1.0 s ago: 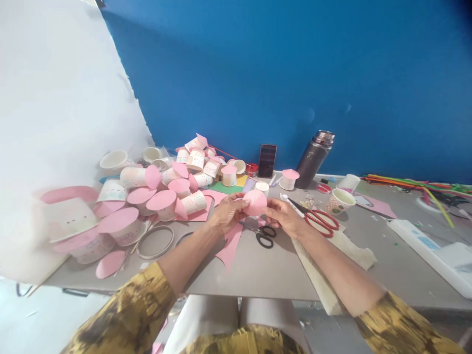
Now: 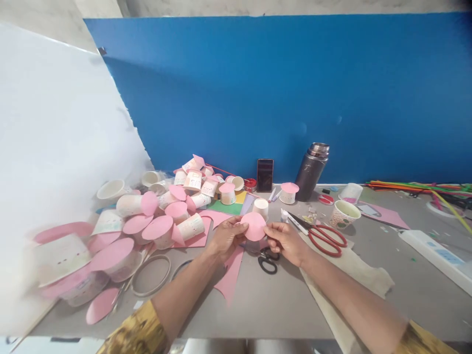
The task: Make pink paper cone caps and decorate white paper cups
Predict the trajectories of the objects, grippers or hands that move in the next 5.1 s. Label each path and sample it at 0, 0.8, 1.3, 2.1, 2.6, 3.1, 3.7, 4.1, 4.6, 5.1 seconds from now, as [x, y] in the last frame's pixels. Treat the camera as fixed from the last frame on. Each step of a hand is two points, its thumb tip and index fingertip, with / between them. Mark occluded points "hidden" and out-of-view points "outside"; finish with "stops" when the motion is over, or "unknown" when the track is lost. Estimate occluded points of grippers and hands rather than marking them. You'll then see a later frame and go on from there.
pink paper circle cap: [254, 226] [243, 226] [238, 221] [244, 219] [249, 218] [241, 222] [239, 222] [237, 223] [245, 224] [249, 225]
white paper cup: [260, 208] [258, 209] [265, 197] [251, 209] stops
white glue tube: [285, 218] [285, 218] [285, 218] [285, 218] [285, 218] [285, 218] [285, 219] [251, 222] [257, 226] [258, 228]
left hand: [251, 224]/[249, 220] [240, 219]/[236, 215] [235, 217]/[231, 210] [236, 215]/[236, 209] [249, 219]/[247, 219] [245, 219]/[243, 220] [245, 220]/[239, 217] [239, 223]/[244, 218] [245, 226]/[254, 228] [243, 229]/[252, 216]
right hand: [262, 229]/[266, 236] [255, 209]/[258, 201] [278, 199]/[268, 181] [270, 214]/[264, 202] [258, 223]/[265, 232] [300, 216]/[300, 219] [282, 221]/[285, 223] [246, 225]/[252, 231] [252, 226]/[257, 233] [250, 225]/[260, 238]

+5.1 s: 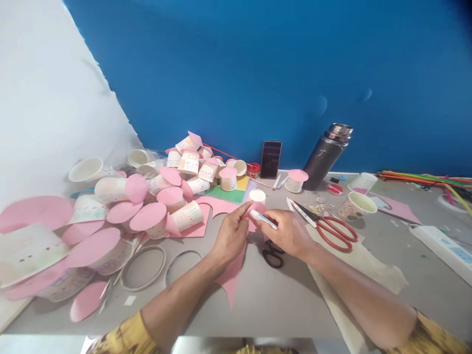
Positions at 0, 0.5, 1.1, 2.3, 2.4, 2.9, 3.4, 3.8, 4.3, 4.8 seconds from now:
left hand: [247, 221]/[257, 206] [250, 225]/[260, 210] [253, 216]/[255, 208] [250, 221]/[261, 223] [251, 220]/[261, 216] [248, 219]/[254, 218] [251, 220]/[260, 216] [247, 220]/[253, 216] [255, 224]/[260, 227] [248, 219]/[253, 207]
right hand: [256, 216]/[265, 230] [258, 219]/[269, 232] [256, 222]/[260, 227] [256, 222]/[263, 228] [258, 220]/[263, 225] [254, 224]/[258, 223] [259, 218]/[266, 226] [255, 221]/[263, 228] [260, 217]/[265, 222] [254, 223]/[261, 226]

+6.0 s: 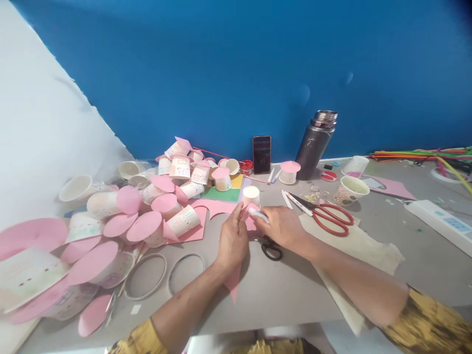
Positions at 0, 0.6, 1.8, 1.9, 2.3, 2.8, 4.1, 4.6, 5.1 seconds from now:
pink paper circle cap: [249, 217] [245, 212] [240, 226] stops
white paper cup: [251, 196] [251, 196] [253, 197] [252, 201] [256, 202] [249, 195] [257, 205] stops
white glue tube: [258, 214] [269, 201] [266, 184] [259, 189] [270, 177] [273, 180] [278, 180] [274, 190] [281, 175]
left hand: [242, 218]/[244, 203] [235, 215]/[232, 195] [259, 205]/[256, 195] [257, 207]/[256, 196] [256, 211]/[259, 195] [253, 203]/[252, 190] [264, 214]/[265, 196] [264, 215]/[266, 201] [256, 202]/[252, 191]
right hand: [255, 214]/[264, 225] [259, 208]/[263, 212] [260, 191]/[260, 190] [254, 192]/[254, 193] [263, 181]/[268, 185] [264, 183]/[269, 189] [272, 185]/[272, 185] [266, 196]/[268, 198] [274, 174]/[279, 181]

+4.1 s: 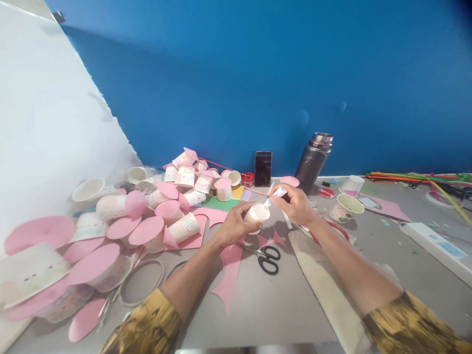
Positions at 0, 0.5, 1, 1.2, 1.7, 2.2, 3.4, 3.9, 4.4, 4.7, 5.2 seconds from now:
pink paper circle cap: [238, 237] [238, 237] [238, 237] [236, 230] [245, 206] [257, 209] [260, 220] [261, 219] stops
white paper cup: [256, 216] [257, 219] [258, 218] [261, 220] [261, 220] [261, 220] [263, 235] stops
white glue tube: [277, 194] [273, 203] [280, 189] [280, 190] [282, 195] [276, 210] [279, 217] [279, 216] [280, 215] [284, 218] [285, 219]
left hand: [263, 226]/[264, 208] [263, 227]/[265, 213] [255, 214]/[252, 203] [239, 214]/[231, 221] [242, 200]/[235, 205] [254, 203]/[245, 207] [261, 208]/[249, 218] unknown
right hand: [271, 198]/[271, 198] [265, 208]/[267, 210] [274, 188]/[278, 194] [274, 188]/[280, 194] [279, 179]/[280, 192] [264, 198]/[270, 206] [264, 210]/[273, 212] [264, 209]/[273, 211] [266, 207]/[273, 210] [271, 215]/[278, 215] [271, 215]/[279, 215]

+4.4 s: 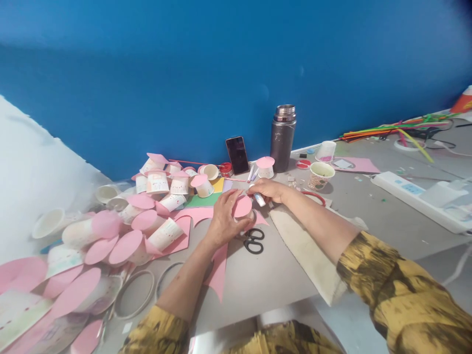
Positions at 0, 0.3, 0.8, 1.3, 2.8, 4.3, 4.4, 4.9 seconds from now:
left hand: [249, 216]/[243, 191] [249, 213]/[248, 192] [249, 212]/[249, 196] [245, 205]/[241, 189] [246, 206]/[244, 195] [247, 211]/[253, 201] [246, 211]/[252, 201] [241, 207]/[242, 191]

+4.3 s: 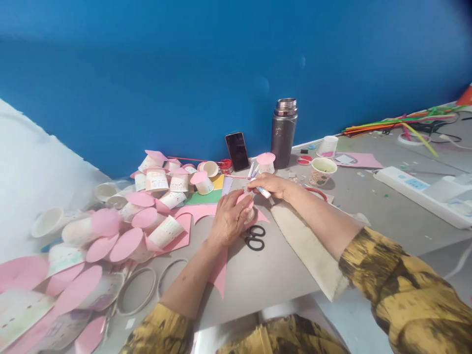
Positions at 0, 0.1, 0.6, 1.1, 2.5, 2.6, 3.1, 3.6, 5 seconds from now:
pink paper circle cap: [244, 202] [244, 202] [244, 202] [243, 201] [242, 203] [242, 203] [242, 203] [241, 204] [207, 191]
white paper cup: [249, 214] [248, 215] [247, 215] [245, 215] [245, 216] [245, 216] [245, 216] [245, 217] [223, 193]
white glue tube: [263, 191] [262, 191] [264, 192] [256, 188] [259, 191] [260, 191] [259, 190] [267, 186] [248, 188]
left hand: [247, 208]/[253, 198] [247, 208]/[253, 198] [241, 204]/[242, 188] [240, 203]/[237, 187] [242, 206]/[240, 195] [242, 206]/[241, 194] [243, 206]/[241, 194] [243, 222]/[233, 186] [213, 189]/[217, 187]
right hand: [243, 188]/[250, 191] [243, 188]/[249, 191] [244, 189]/[252, 190] [245, 205]/[260, 196] [239, 195]/[256, 191] [239, 196]/[256, 191] [238, 196]/[254, 191] [248, 188]/[257, 186] [237, 192]/[242, 190]

